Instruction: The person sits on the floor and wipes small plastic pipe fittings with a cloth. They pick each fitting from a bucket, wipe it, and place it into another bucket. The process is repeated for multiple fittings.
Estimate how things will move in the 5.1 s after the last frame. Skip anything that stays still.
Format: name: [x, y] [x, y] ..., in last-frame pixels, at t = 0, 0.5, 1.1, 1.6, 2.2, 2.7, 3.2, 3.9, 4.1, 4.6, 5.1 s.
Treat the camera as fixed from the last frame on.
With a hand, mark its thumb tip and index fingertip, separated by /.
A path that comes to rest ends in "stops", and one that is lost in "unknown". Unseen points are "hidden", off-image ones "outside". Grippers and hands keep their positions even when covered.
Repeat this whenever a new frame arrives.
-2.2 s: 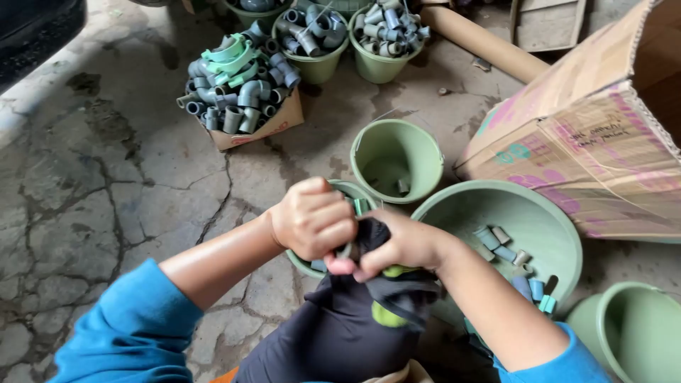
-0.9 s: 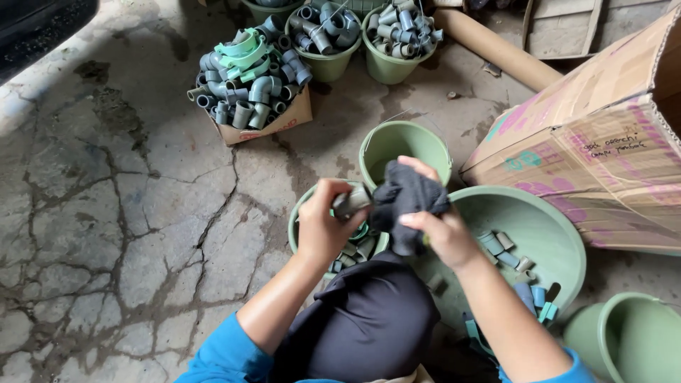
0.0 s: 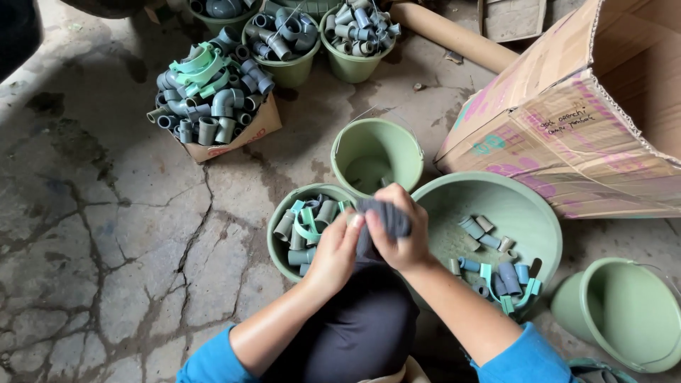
dark gray and lime green cloth: [385, 221] [475, 282] [613, 366] outside [525, 363] [555, 331] [511, 257] [406, 205] [417, 206] [509, 273] [540, 330]
short gray plastic pipe fitting: [358, 217] [444, 231] [591, 332] [645, 365] [627, 322] [576, 336] hidden hidden hidden hidden [363, 186]
left hand: [358, 217]/[364, 229] [431, 239]/[437, 214] [563, 306]/[542, 328] [589, 355]/[604, 344] [598, 344]/[611, 313] [565, 355]/[599, 293] [480, 199]/[471, 199] [368, 190]/[362, 186] [365, 193]/[360, 194] [456, 212]/[450, 203] [566, 328]/[563, 312]
right hand: [370, 212]/[376, 200] [470, 250]/[472, 245] [601, 333]/[615, 345] [566, 360]/[551, 361] [577, 300]/[556, 300] [579, 294]/[567, 291] [492, 238]/[517, 234] [399, 178]/[406, 186] [411, 177]/[418, 186] [522, 256]/[521, 253] [553, 312]/[544, 307]

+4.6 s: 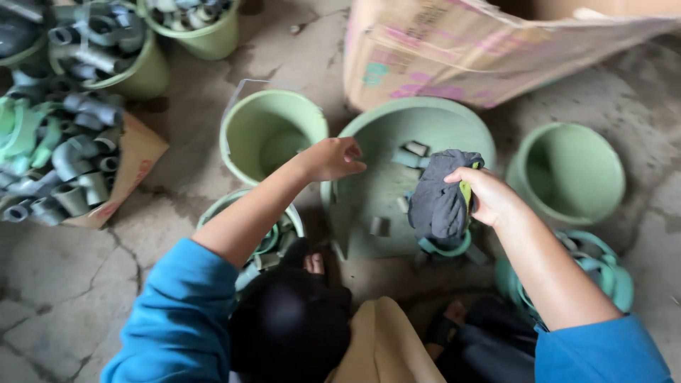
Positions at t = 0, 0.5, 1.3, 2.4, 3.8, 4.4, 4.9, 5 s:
dark gray and lime green cloth: [442, 200] [487, 241] [475, 237] [483, 317] [479, 241] [484, 280] [501, 272] [494, 271]
short gray plastic pipe fitting: [379, 226] [382, 220] [386, 212] [524, 355] [474, 236] [503, 289] [482, 259] [488, 254]
left hand: [364, 167]/[358, 157] [501, 239]/[498, 219] [377, 223]/[372, 217] [489, 336]/[479, 287] [467, 237]/[453, 202] [497, 281]/[478, 241] [468, 222]/[446, 256] [488, 238]/[465, 231]
right hand: [445, 179]/[447, 173] [491, 221]/[484, 216] [484, 243]/[480, 230] [461, 308]/[459, 258] [489, 247]/[491, 227] [489, 230]/[482, 229] [470, 261]/[486, 233] [497, 237]/[489, 238]

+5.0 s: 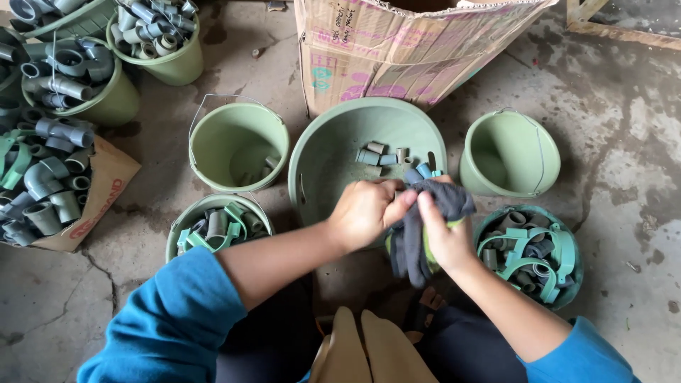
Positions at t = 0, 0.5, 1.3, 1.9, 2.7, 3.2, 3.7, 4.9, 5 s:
dark gray and lime green cloth: [426, 226] [467, 254] [430, 229] [447, 272] [454, 218] [429, 238] [446, 258] [402, 198] [386, 194]
short gray plastic pipe fitting: [402, 198] [415, 198] [399, 211] [412, 224] [399, 197] [392, 224] [406, 209] [387, 196] [371, 196]
left hand: [413, 194]/[401, 197] [409, 209]/[413, 179] [397, 186]/[396, 212] [415, 234]/[433, 217] [403, 210]/[413, 182] [394, 196]/[399, 225] [406, 221]/[409, 196] [390, 187]/[384, 185] [376, 188]/[371, 184]
right hand: [423, 194]/[418, 197] [417, 194]/[405, 214] [421, 205]/[430, 211] [424, 232]/[419, 238] [438, 216]/[449, 202] [418, 215]/[421, 220] [431, 231]/[429, 223] [392, 169]/[394, 169] [380, 159]/[382, 163]

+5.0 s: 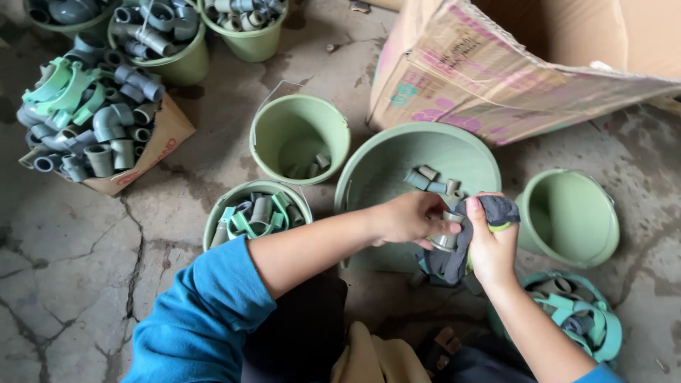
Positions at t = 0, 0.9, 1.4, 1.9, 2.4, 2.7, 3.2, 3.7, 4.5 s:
dark gray and lime green cloth: [468, 236] [347, 182] [366, 188] [472, 240] [481, 278] [492, 271] [494, 264] [498, 257] [510, 287]
short gray plastic pipe fitting: [447, 232] hidden hidden [302, 173] stops
short gray plastic pipe fitting: hidden hidden hidden [413, 238] [413, 238] [413, 238] [413, 238] [438, 234] [493, 259]
left hand: [464, 228]/[448, 219] [304, 170]/[303, 171] [310, 172]/[305, 166] [445, 224]/[445, 207] [452, 270]/[455, 256] [407, 226]/[411, 224] [407, 232]/[409, 231] [434, 244]/[441, 227] [475, 270]/[490, 245]
right hand: [472, 199]/[472, 203] [337, 150]/[345, 157] [345, 165]/[362, 161] [474, 247]/[481, 225] [472, 276]/[479, 257] [486, 273]/[485, 256] [488, 267]/[491, 244] [493, 263]/[499, 244] [532, 265]/[525, 242]

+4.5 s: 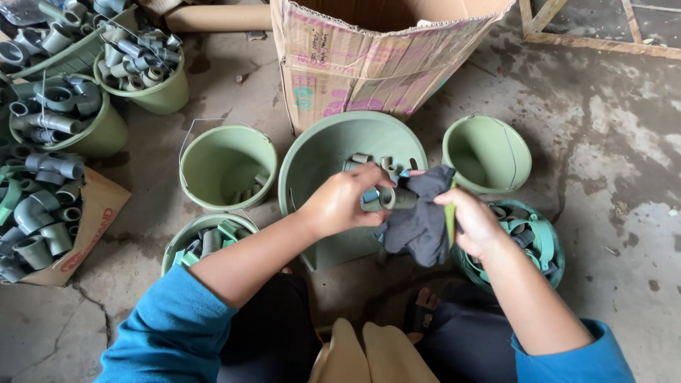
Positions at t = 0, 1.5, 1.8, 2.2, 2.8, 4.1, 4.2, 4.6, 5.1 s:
dark gray and lime green cloth: [424, 218] [440, 270] [452, 279] [419, 217] [443, 273] [416, 238] [411, 243] [410, 218] [440, 253]
short gray plastic pipe fitting: [396, 198] [414, 228] [417, 237] [416, 230] [414, 216] [409, 210] [407, 207] [399, 194] [389, 177]
left hand: [385, 213]/[388, 187] [409, 231]/[428, 220] [417, 253]/[433, 224] [410, 202]/[398, 196] [402, 220]/[417, 196] [411, 222]/[392, 203] [409, 210]/[387, 208] [391, 182]/[373, 217] [377, 181]/[388, 160]
right hand: [431, 192]/[423, 177] [414, 262]/[393, 222] [426, 278]/[415, 259] [404, 221]/[416, 205] [426, 260]/[413, 255] [394, 252]/[396, 204] [386, 244]/[393, 219] [398, 218]/[407, 202] [403, 206]/[404, 205]

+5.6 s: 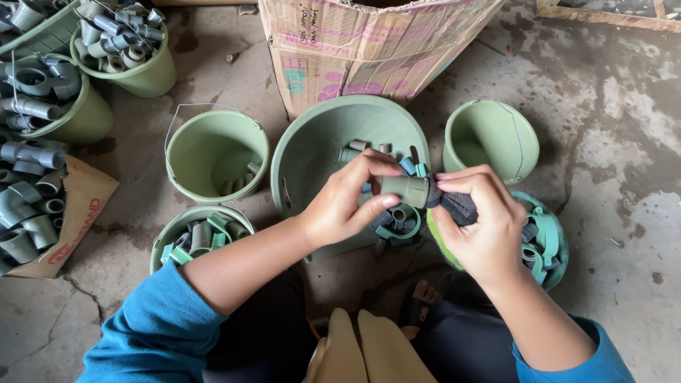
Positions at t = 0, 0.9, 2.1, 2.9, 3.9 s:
dark gray and lime green cloth: [449, 215] [448, 221] [444, 233] [437, 255] [387, 244]
short gray plastic pipe fitting: [404, 190] [410, 198] [390, 200] [397, 211] [368, 196]
left hand: [394, 198]/[398, 171] [404, 209]/[399, 182] [392, 207]/[412, 182] [399, 219]/[407, 210] [369, 212]/[362, 172]
right hand: [438, 195]/[440, 191] [437, 199]/[440, 198] [424, 209]/[429, 194] [416, 215]/[409, 207] [385, 147]/[375, 174]

